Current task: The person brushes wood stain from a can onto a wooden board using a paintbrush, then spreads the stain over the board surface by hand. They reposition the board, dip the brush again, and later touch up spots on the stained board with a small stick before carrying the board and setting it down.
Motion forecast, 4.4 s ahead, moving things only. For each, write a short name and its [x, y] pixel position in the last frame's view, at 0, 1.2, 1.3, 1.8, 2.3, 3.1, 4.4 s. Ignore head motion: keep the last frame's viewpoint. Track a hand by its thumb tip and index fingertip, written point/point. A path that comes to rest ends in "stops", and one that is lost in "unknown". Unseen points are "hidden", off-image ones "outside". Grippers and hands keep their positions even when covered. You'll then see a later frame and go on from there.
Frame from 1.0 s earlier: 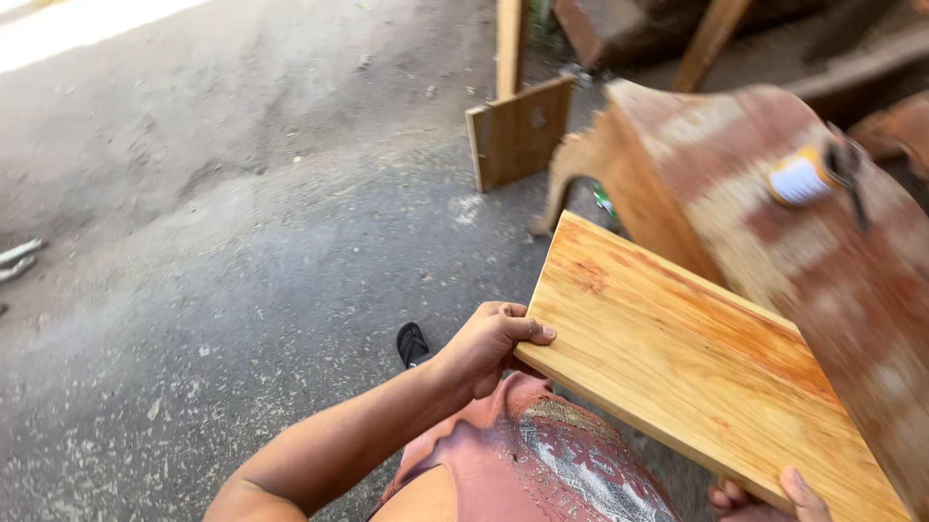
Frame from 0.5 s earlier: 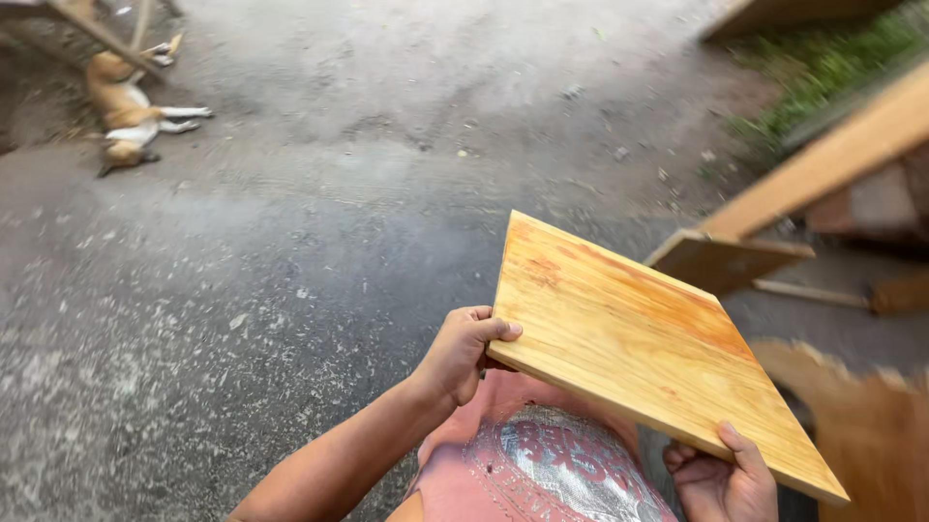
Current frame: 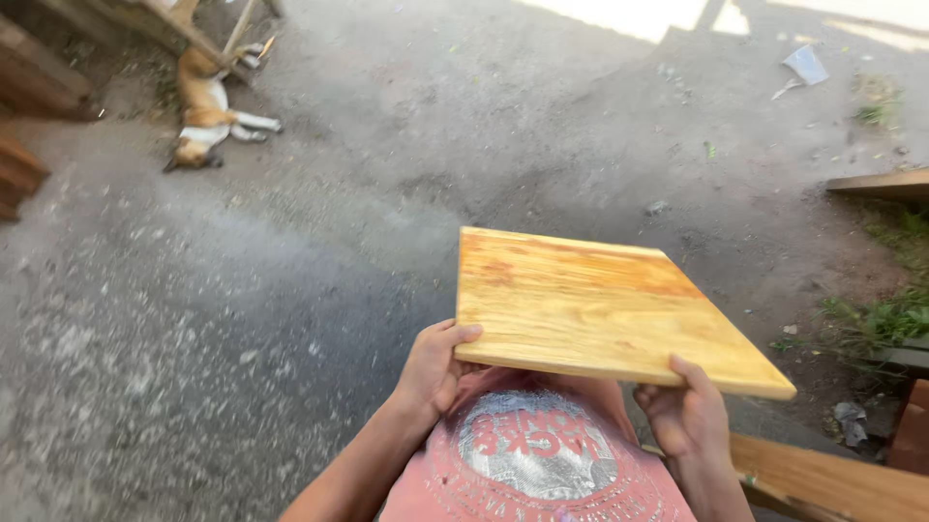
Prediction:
stained wooden board: [592, 304] outside outside outside outside hidden outside
left hand: [473, 323]/[488, 317] outside outside outside/[566, 6] outside outside/[579, 7] outside
right hand: [677, 358]/[668, 347] outside outside outside outside unknown

